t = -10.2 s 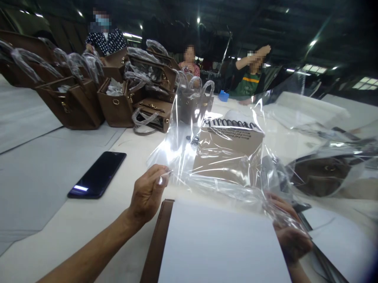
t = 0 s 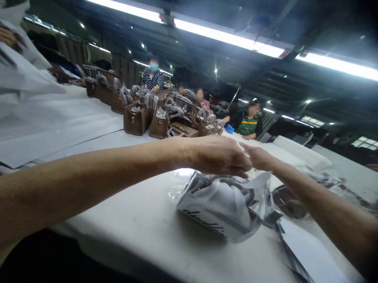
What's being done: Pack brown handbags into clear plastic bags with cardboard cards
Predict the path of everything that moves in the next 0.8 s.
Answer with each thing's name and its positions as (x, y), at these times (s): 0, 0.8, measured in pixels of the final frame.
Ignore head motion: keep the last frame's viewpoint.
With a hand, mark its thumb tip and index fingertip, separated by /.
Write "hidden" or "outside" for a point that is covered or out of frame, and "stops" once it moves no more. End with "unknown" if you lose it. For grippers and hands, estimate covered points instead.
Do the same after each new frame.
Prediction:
clear printed plastic bag: (223, 203) (215, 193)
left hand: (244, 177)/(231, 175) (231, 140)/(220, 144)

